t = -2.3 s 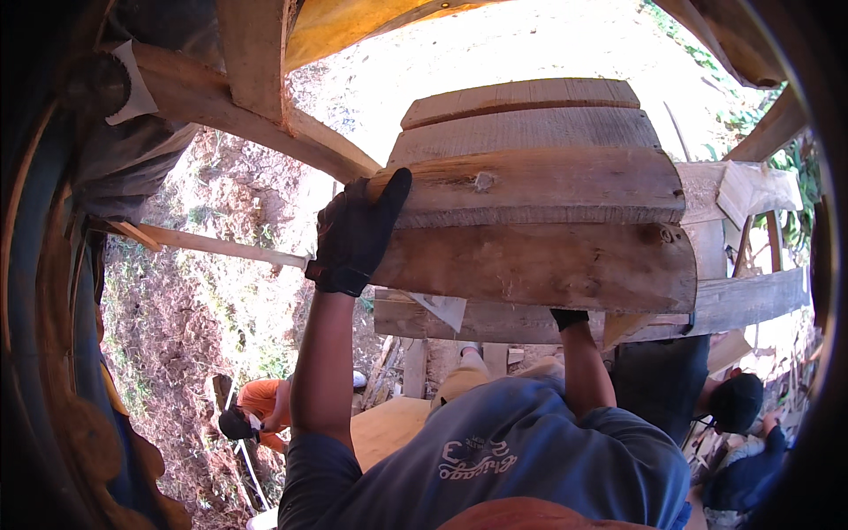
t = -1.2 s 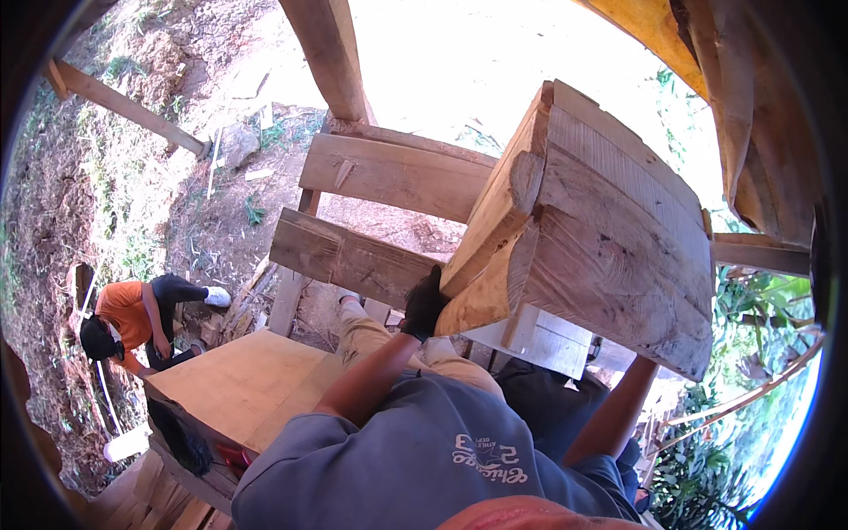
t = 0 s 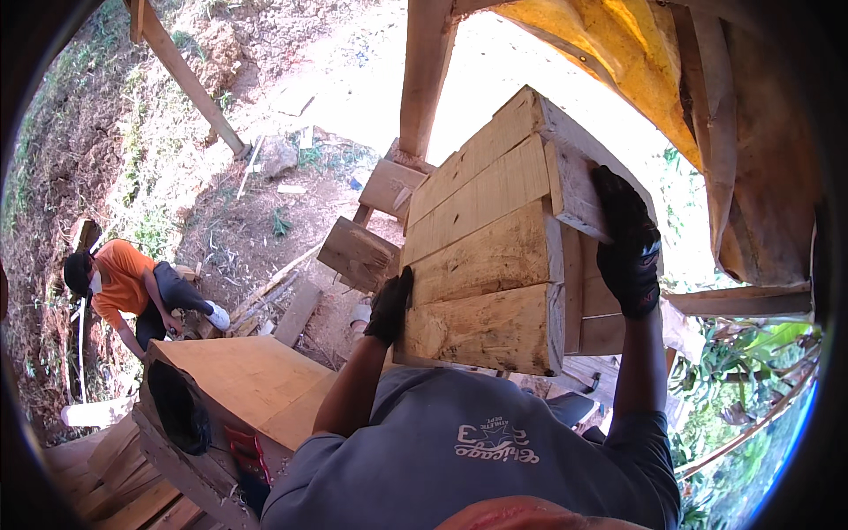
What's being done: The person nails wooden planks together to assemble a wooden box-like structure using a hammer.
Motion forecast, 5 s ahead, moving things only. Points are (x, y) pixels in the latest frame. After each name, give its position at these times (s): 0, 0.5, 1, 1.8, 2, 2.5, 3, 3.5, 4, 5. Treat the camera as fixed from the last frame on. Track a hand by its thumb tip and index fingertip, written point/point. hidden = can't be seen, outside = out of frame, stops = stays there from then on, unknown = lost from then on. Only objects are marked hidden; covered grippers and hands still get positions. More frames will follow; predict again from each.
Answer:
wooden plank box: (517, 232) (550, 251) (551, 240) (542, 258) (502, 231) (507, 241) (487, 226) (484, 229) (484, 223) (488, 230)
claw hammer with wooden handle: (587, 375) (587, 375) (587, 375) (587, 375) (577, 380) (579, 389) (617, 396) (626, 402) (603, 387) (641, 388)
left hand: (406, 266)/(414, 278) (397, 232)/(402, 220) (465, 248)/(468, 194) (510, 318)/(517, 287) (494, 323)/(508, 312) (518, 317)/(524, 311) (530, 284)/(529, 274) (536, 283)/(538, 281) (535, 282)/(531, 279) (528, 278)/(536, 273)
right hand: (623, 218)/(597, 171) (553, 226)/(538, 182) (512, 243)/(522, 214) (559, 359)/(545, 387) (553, 363)/(546, 380) (560, 382)/(559, 382) (579, 406)/(578, 397) (581, 408)/(578, 397) (565, 398)/(560, 393) (561, 402)/(587, 380)

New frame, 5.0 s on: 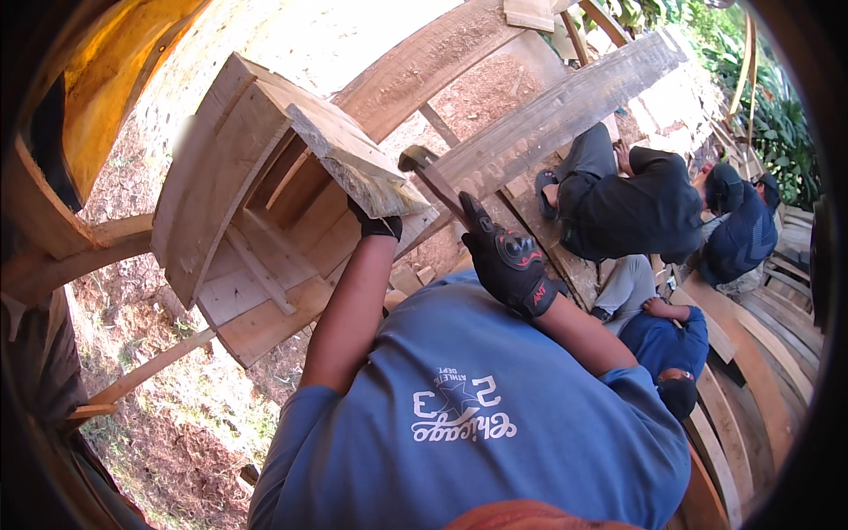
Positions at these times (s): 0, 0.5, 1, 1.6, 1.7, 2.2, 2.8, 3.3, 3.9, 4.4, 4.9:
wooden plank box: (285, 205) (283, 207) (285, 205) (286, 211) (286, 213) (285, 213) (284, 216) (282, 217) (287, 218) (258, 223) (264, 218)
claw hammer with wooden handle: (444, 192) (464, 156) (491, 159) (465, 169) (504, 140) (480, 170) (522, 152) (454, 202) (508, 158) (484, 249) (383, 295)
left hand: (347, 178)/(356, 157) (354, 174)/(360, 156) (348, 176)/(359, 156) (344, 172)/(359, 155) (344, 171)/(359, 155) (345, 168)/(361, 152) (344, 172)/(359, 157) (346, 166)/(361, 152) (348, 171)/(366, 155) (303, 227)/(303, 205) (437, 118)/(410, 108)
right hand: (472, 243)/(465, 195) (476, 220)/(484, 177) (471, 219)/(482, 209) (473, 218)/(482, 219) (485, 204)/(493, 206) (467, 231)/(479, 237) (505, 191)/(496, 211) (464, 223)/(468, 246) (513, 185)/(502, 205) (505, 277)/(520, 269) (410, 315)/(430, 311)

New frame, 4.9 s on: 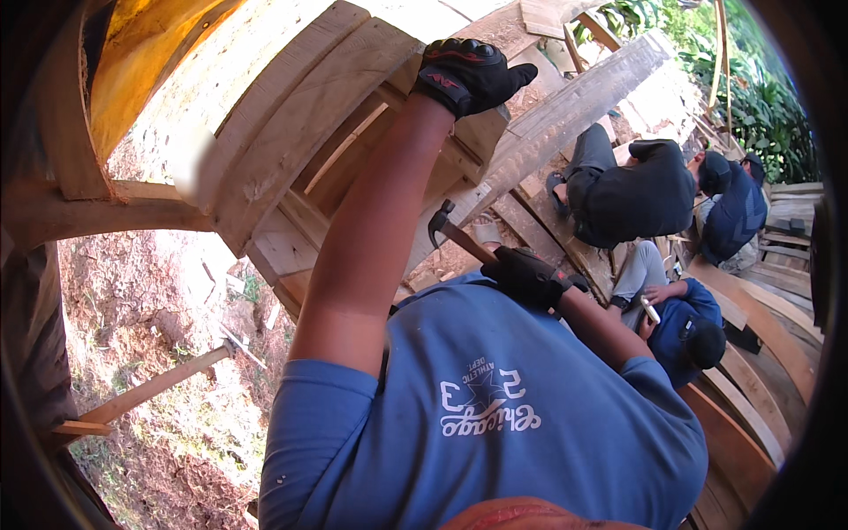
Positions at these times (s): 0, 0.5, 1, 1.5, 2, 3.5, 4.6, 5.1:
wooden plank box: (347, 156) (346, 159) (347, 156) (371, 160) (364, 169) hidden hidden hidden
claw hammer with wooden handle: (466, 242) (457, 218) (456, 237) (463, 205) (554, 196) (527, 138) (528, 142) (533, 137)
left hand: (528, 70)/(491, 70) (527, 64)/(486, 71) (520, 66)/(488, 69) (482, 57)/(481, 68) (432, 177)/(407, 151) unknown
right hand: (483, 274)/(498, 274) (478, 238)/(477, 217) (480, 261)/(471, 237) (483, 251)/(480, 223) (570, 226)/(562, 223) (536, 185)/(544, 180) (541, 186)/(547, 185) (538, 188)/(540, 191)

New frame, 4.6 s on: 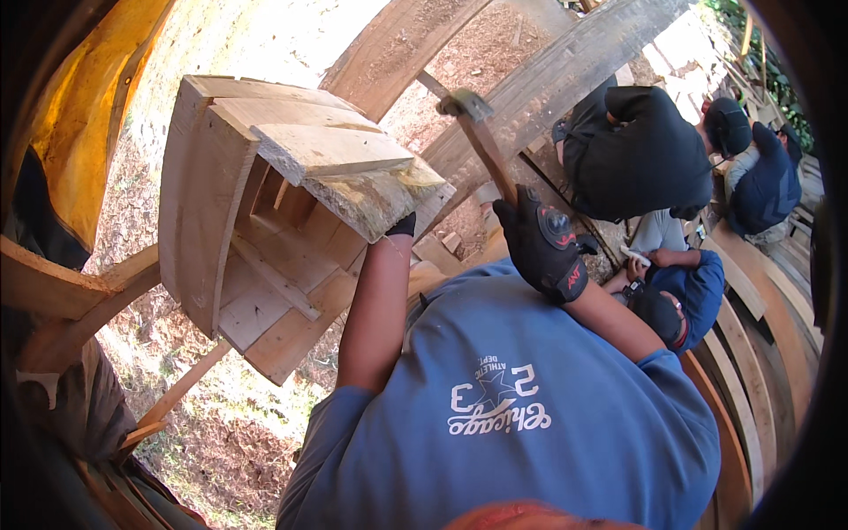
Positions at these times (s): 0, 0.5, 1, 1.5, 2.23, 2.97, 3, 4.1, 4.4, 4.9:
claw hammer with wooden handle: (488, 152) (492, 148) (496, 137) (475, 184) (463, 171) (478, 157) (458, 186) (456, 190) (490, 147) (482, 174)
right hand: (499, 214)/(511, 207) (492, 222)/(497, 221) (497, 205)/(500, 208) (489, 218)/(493, 224) (487, 219)/(496, 220) (492, 224)/(495, 224) (489, 228)/(495, 229) (482, 211)/(483, 240) (505, 183)/(503, 213) (502, 203)/(504, 230)

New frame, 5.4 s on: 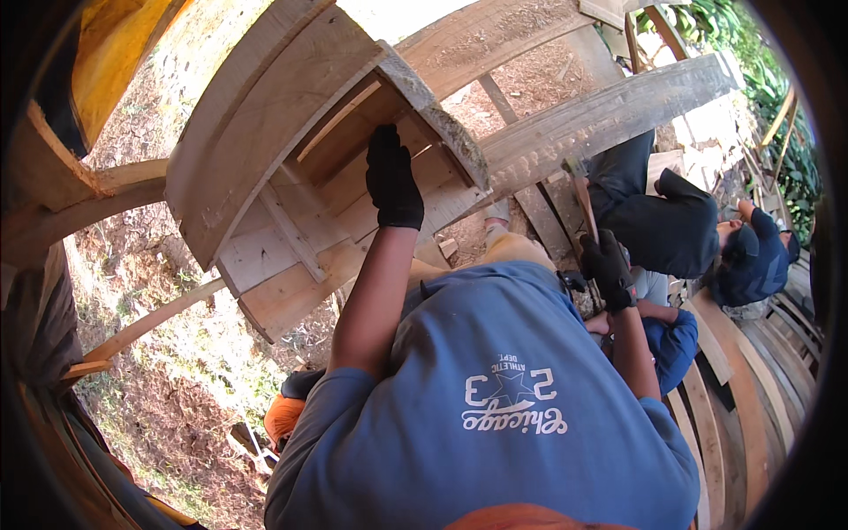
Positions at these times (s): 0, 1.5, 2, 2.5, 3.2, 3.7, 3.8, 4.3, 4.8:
claw hammer with wooden handle: (586, 204) (437, 236) (444, 228) (537, 244) (506, 108) (518, 97) (486, 128) (486, 140) (480, 132)
left hand: (399, 157)/(389, 133) (484, 94)/(481, 92) (477, 95)/(475, 98) (394, 149)/(394, 121) unknown
right hand: (586, 237)/(587, 245) (449, 278)/(454, 244) (464, 268)/(473, 228) (544, 284)/(552, 270) (526, 165)/(535, 153) (521, 164)/(532, 155) (512, 176)/(522, 171) (511, 181)/(521, 180) (506, 175)/(516, 175)

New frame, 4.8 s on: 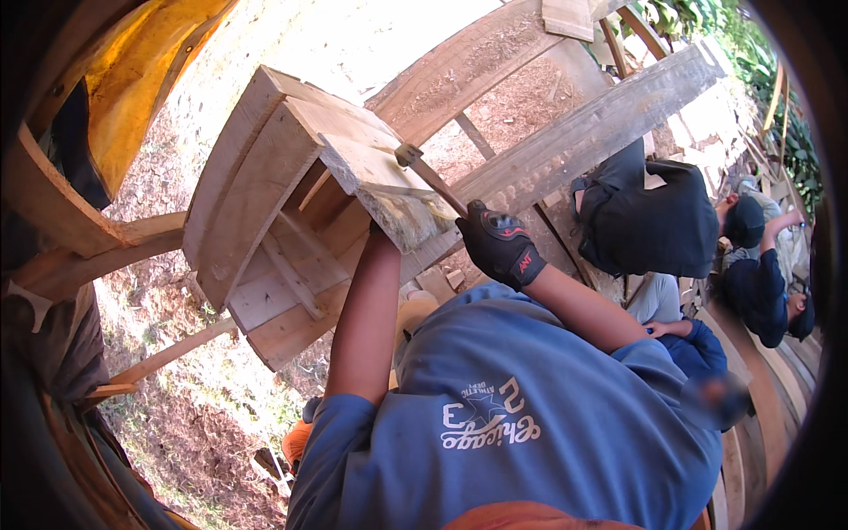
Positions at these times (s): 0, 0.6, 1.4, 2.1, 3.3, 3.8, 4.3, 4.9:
claw hammer with wooden handle: (436, 183) (446, 149) (489, 149) (464, 134) (463, 129) (471, 136) (465, 145) (452, 169)
right hand: (463, 220)/(475, 218) (465, 211)/(481, 205) (501, 186)/(493, 192) (471, 200)/(485, 193) (474, 202)/(485, 193) (479, 199)/(492, 189) (484, 205)/(496, 200) (470, 206)/(480, 217)

